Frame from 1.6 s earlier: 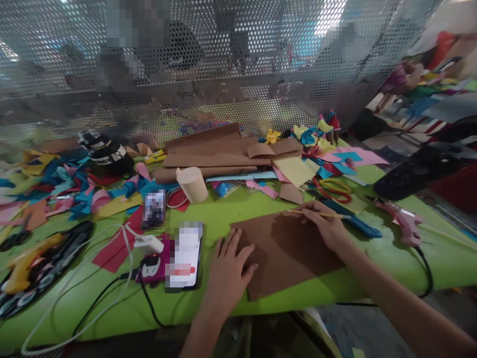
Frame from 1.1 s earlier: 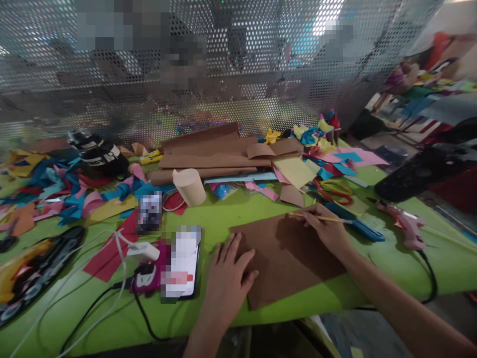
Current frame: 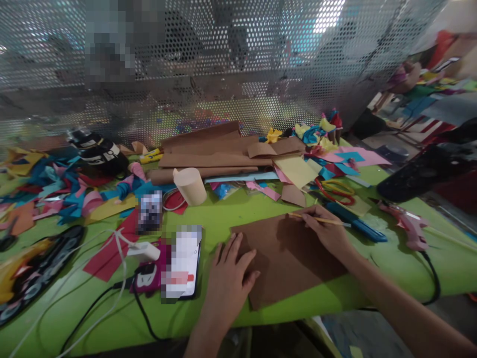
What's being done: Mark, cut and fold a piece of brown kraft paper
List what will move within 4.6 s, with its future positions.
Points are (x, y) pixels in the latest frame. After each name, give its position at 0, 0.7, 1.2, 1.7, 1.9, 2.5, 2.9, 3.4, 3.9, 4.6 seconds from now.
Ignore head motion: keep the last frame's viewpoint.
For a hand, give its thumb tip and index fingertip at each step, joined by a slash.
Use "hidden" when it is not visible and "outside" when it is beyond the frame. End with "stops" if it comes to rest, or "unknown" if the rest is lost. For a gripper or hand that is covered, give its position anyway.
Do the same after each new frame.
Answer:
yellow pencil: (320, 220) (325, 222) (334, 227) (339, 233) (343, 235) (355, 246) (365, 255) (374, 273) (388, 299) (395, 325)
right hand: (301, 214)/(300, 218) (307, 215)/(304, 219) (315, 218)/(315, 223) (321, 223)/(320, 228) (325, 226)/(324, 230) (335, 235)/(334, 239) (341, 243)/(338, 246) (348, 256)/(344, 260) (356, 276)/(352, 280) (356, 294)/(350, 296)

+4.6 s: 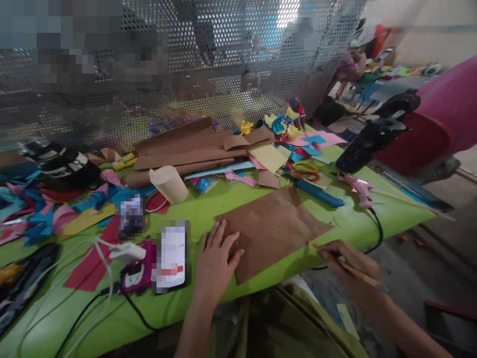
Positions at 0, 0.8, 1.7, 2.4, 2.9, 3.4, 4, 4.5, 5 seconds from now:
brown kraft paper sheet: (267, 232) (276, 233) (262, 239) (257, 208) (253, 201) stops
yellow pencil: (352, 270) (334, 209) (328, 154) hidden hidden hidden hidden hidden hidden
scissors with red and yellow handles: (300, 172) (300, 172) (300, 172) (317, 182) (338, 194) (309, 207) (303, 207) stops
left hand: (236, 249)/(238, 235) (233, 240)/(235, 232) (227, 217)/(228, 221) (220, 209)/(221, 213) (216, 208)/(217, 210) stops
right hand: (324, 253)/(320, 256) (313, 201)/(308, 201) (317, 156)/(313, 157) unknown

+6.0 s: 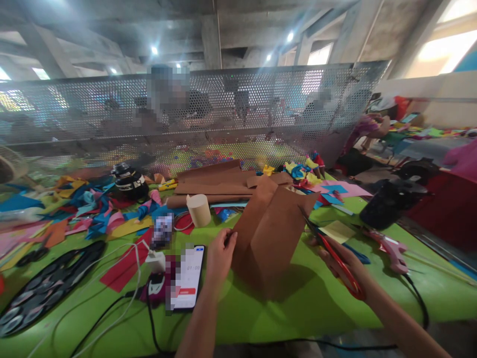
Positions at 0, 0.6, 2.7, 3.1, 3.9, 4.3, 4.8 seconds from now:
brown kraft paper sheet: (269, 237) (270, 237) (260, 229) (274, 230) (271, 229) (271, 242) (268, 244)
scissors with red and yellow handles: (332, 257) (343, 263) (326, 271) (322, 269) stops
left hand: (235, 233)/(235, 237) (235, 232)/(235, 239) (226, 230)/(228, 234) (242, 235)/(244, 238) (251, 223)/(249, 220) (245, 228)/(245, 224) (234, 224)/(236, 228)
right hand: (315, 249)/(312, 247) (319, 257)/(317, 254) (323, 272)/(312, 257) (298, 236)/(285, 233) (283, 223)/(281, 217) (284, 227)/(283, 221) (292, 235)/(276, 224)

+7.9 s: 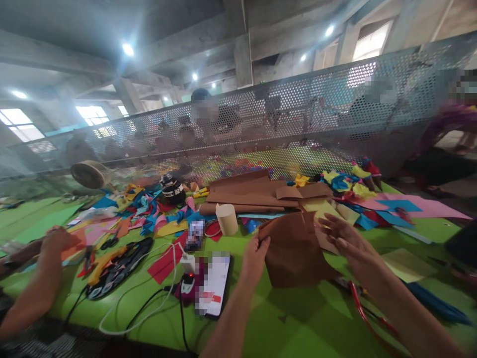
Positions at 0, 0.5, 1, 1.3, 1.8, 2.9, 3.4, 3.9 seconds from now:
brown kraft paper sheet: (294, 251) (307, 273) (303, 297) (313, 278) (321, 267) (285, 229) (288, 234) (301, 267)
left hand: (274, 236)/(273, 233) (282, 242)/(279, 248) (289, 258)/(284, 264) (290, 261)/(288, 272) (298, 275)/(299, 268) (266, 235)/(270, 234) (262, 233)/(263, 231) (280, 245)/(284, 247)
right hand: (328, 237)/(320, 219) (312, 246)/(310, 238) (286, 247)/(289, 253) (297, 229)/(302, 237) (290, 227)/(294, 234) (297, 243)/(300, 248) (301, 248)/(301, 246) (301, 239)/(297, 217)

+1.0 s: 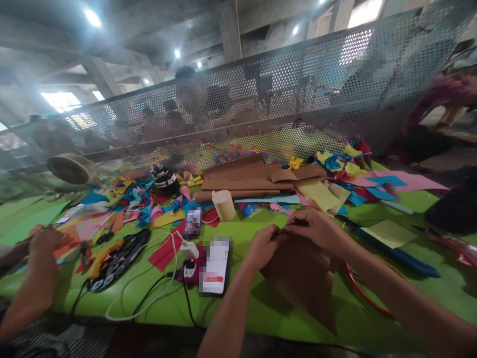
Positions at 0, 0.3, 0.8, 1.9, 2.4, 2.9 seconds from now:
brown kraft paper sheet: (300, 271) (309, 253) (316, 243) (282, 211) (285, 215) (298, 245)
left hand: (285, 237)/(281, 243) (286, 240)/(285, 250) (295, 252)/(295, 246) (263, 217)/(266, 216) (259, 216)/(260, 214) (277, 226)/(281, 228)
right hand: (283, 227)/(286, 232) (293, 210)/(298, 217) (287, 208)/(291, 214) (294, 223)/(296, 227) (297, 227)/(296, 225) (297, 218)/(293, 198)

